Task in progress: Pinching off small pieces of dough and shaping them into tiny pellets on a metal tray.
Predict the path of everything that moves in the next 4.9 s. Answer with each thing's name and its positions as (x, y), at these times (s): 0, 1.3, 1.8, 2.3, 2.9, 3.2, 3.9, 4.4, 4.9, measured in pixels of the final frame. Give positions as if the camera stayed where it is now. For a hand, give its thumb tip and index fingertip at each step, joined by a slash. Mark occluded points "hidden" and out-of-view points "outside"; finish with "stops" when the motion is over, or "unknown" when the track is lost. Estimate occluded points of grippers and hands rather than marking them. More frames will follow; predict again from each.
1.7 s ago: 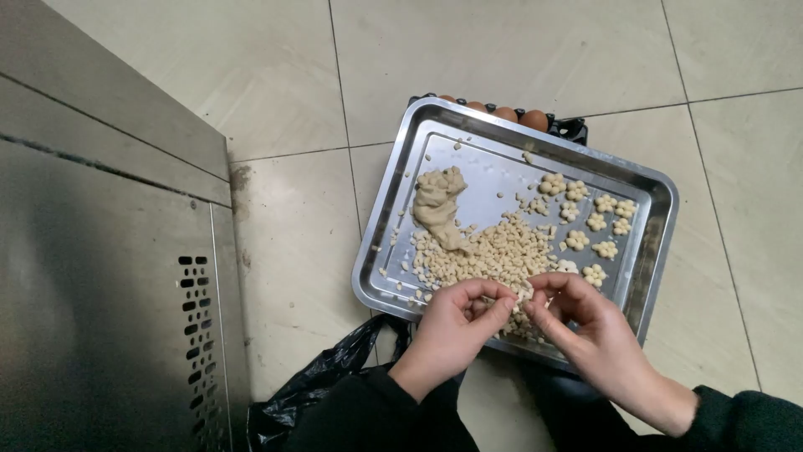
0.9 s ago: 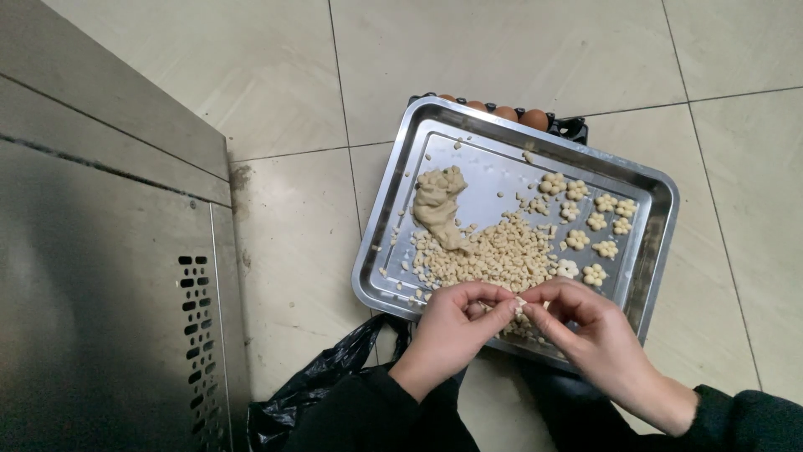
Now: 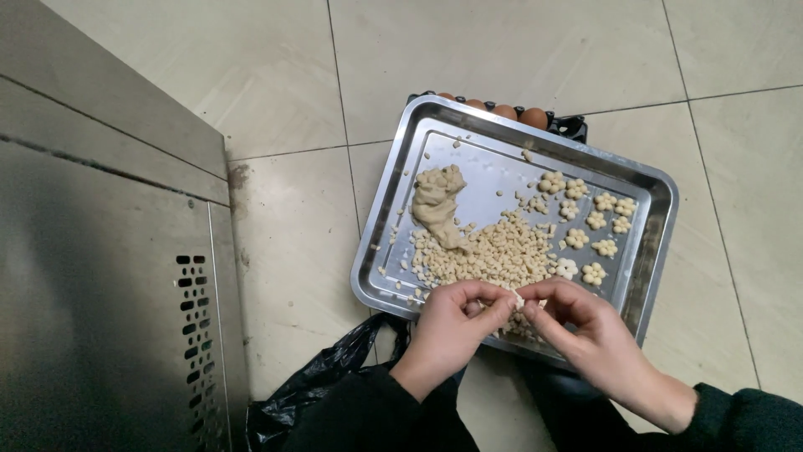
small dough piece: (518, 300) (523, 305) (520, 301) (519, 305) (522, 304) (526, 323) hidden hidden hidden
left hand: (508, 308)/(509, 307) (514, 316)/(518, 315) (510, 312)/(516, 312) (510, 316)/(512, 317) (510, 318)/(511, 318) (513, 335)/(519, 335) (482, 282)/(469, 284) (461, 254)/(460, 235) (437, 236)/(440, 239)
right hand: (530, 313)/(517, 305) (542, 304)/(537, 309) (532, 314)/(524, 312) (538, 303)/(535, 312) (530, 318)/(522, 318) (536, 320)/(529, 314) (537, 306)/(525, 299) (530, 310)/(517, 309) (529, 314)/(518, 312)

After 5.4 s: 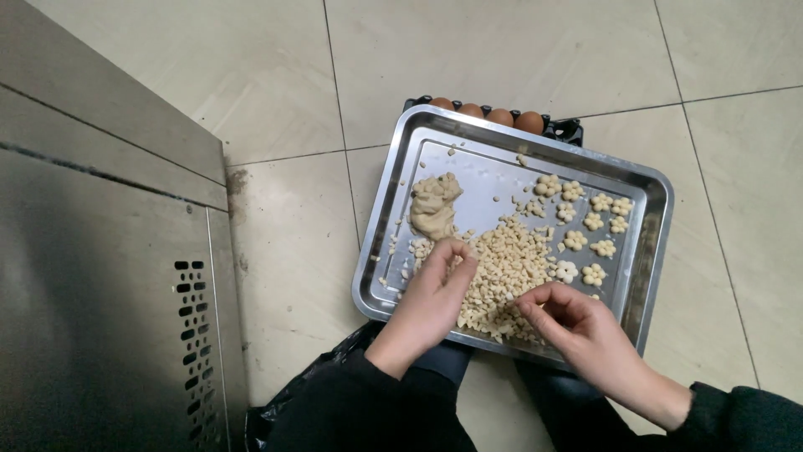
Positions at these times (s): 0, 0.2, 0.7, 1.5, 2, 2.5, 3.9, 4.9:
small dough piece: hidden hidden hidden (505, 293) (504, 300) (512, 306) (480, 294) (477, 282)
left hand: (470, 262)/(474, 267) (457, 275)/(471, 262) (456, 278)/(459, 228) (498, 270)/(513, 267) (497, 307)/(501, 290) (507, 316)/(504, 321) (497, 298)/(495, 295) (473, 285)/(479, 289)
right hand: (528, 314)/(516, 313) (512, 302)/(500, 276) (479, 262)/(471, 256) (509, 311)/(502, 311) (515, 314)/(515, 318) (523, 314)/(524, 318) (524, 297)/(540, 330) (537, 301)/(533, 312)

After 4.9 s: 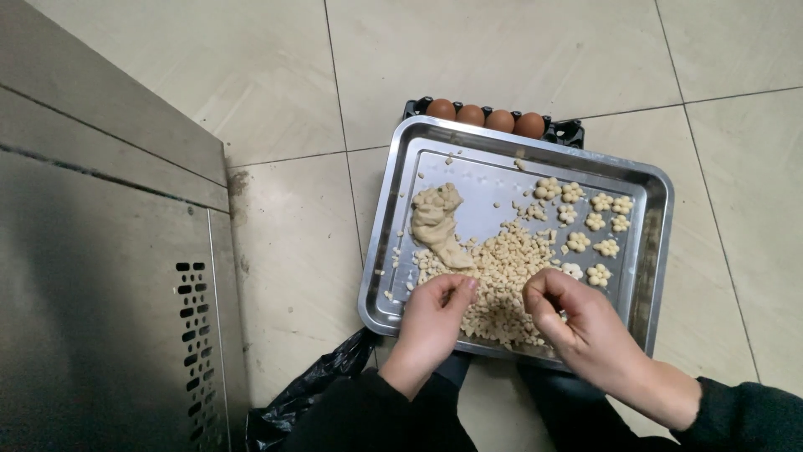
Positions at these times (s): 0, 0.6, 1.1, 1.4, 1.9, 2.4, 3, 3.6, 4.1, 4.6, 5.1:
small dough piece: (474, 284) (499, 298) (509, 309) (480, 299) (501, 298) (504, 311) (494, 297) (503, 303) (496, 293) (501, 294) (492, 289)
left hand: (470, 287)/(476, 290) (498, 306)/(510, 308) (503, 316)/(511, 317) (488, 307)/(486, 309) (499, 305)/(504, 304) (499, 310)/(508, 314) (489, 303)/(491, 278) (501, 314)/(504, 302) (490, 303)/(486, 295) (500, 306)/(496, 299) (488, 298)/(483, 288)
right hand: (535, 303)/(532, 314) (515, 313)/(506, 302) (520, 319)/(521, 319) (526, 320)/(528, 324) (522, 305)/(513, 286) (517, 317)/(516, 311) (529, 308)/(515, 285) (520, 314)/(520, 313) (512, 312)/(520, 317) (515, 312)/(517, 315) (523, 304)/(520, 310)

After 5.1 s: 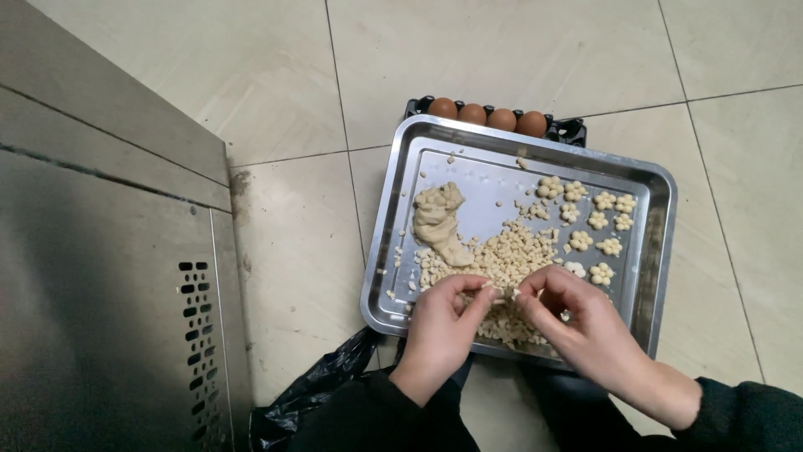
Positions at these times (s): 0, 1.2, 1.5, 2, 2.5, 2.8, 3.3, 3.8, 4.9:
small dough piece: (493, 289) (492, 291) (506, 296) (492, 296) (505, 293) (512, 308) (507, 294) (505, 291) (508, 297)
left hand: (490, 297)/(485, 288) (491, 296)/(483, 294) (492, 302)/(496, 292) (482, 301)/(481, 293) (496, 311)/(498, 298) (470, 296)/(470, 285) (499, 309)/(501, 299) (499, 306)/(498, 297) (498, 306)/(500, 285)
right hand: (524, 303)/(522, 310) (523, 303)/(526, 313) (527, 305)/(519, 305) (523, 325)/(519, 326) (516, 309)/(515, 315) (523, 323)/(520, 323) (516, 308)/(513, 310) stops

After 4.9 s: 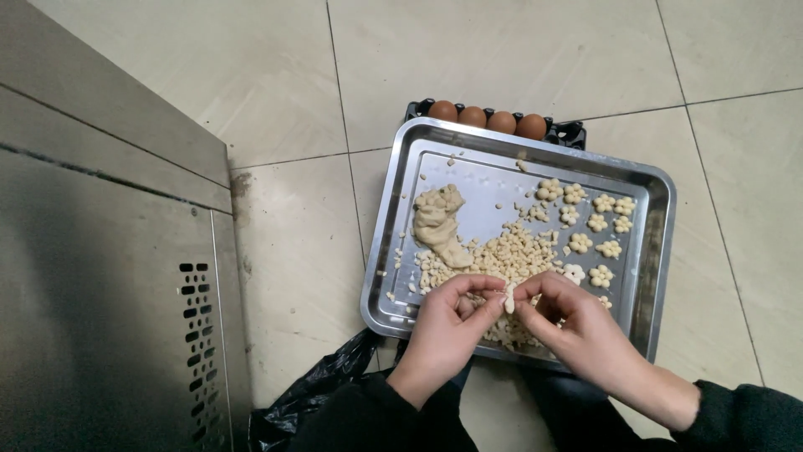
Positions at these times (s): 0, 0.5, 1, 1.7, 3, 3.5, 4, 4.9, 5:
small dough piece: (509, 299) (508, 304) (514, 303) (508, 298) (492, 282) (513, 282) (517, 281) (526, 280) (527, 273)
left hand: (500, 308)/(502, 287) (499, 310)/(501, 302) (479, 293)/(480, 283) (502, 309)/(504, 301) unknown
right hand: (521, 311)/(515, 309) (521, 315)/(516, 315) (523, 311)/(520, 316) (518, 315)/(514, 321) (505, 288)/(499, 283) (522, 291)/(524, 290) (550, 289)/(547, 299) (543, 288)/(534, 293) (544, 292)/(536, 294)

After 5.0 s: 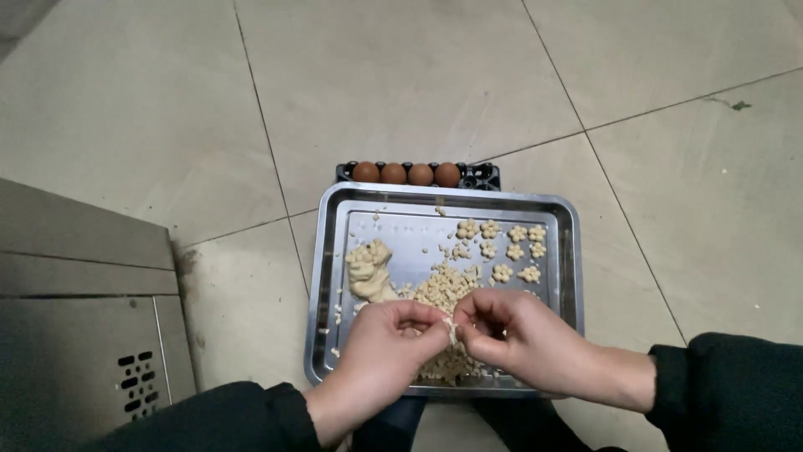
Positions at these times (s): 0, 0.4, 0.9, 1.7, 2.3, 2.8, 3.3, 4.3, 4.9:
small dough piece: (450, 329) (440, 312) (455, 327) (448, 334) (449, 340) hidden hidden hidden hidden
small dough piece: hidden hidden hidden hidden hidden hidden hidden (408, 317) (438, 389)
left hand: (445, 342)/(446, 339) (431, 327)/(437, 316) (444, 341)/(446, 341) (436, 345)/(442, 317) (438, 350)/(445, 318) (417, 335)/(430, 321) (411, 348)/(420, 338) (388, 319)/(395, 302) (386, 320)/(385, 316)
right hand: (468, 347)/(462, 349) (478, 314)/(468, 322) (470, 340)/(463, 343) (469, 344)/(462, 344) (465, 350)/(457, 345) (468, 346)/(467, 347) (479, 323)/(470, 320) (420, 331)/(421, 311) (443, 398)/(442, 401)

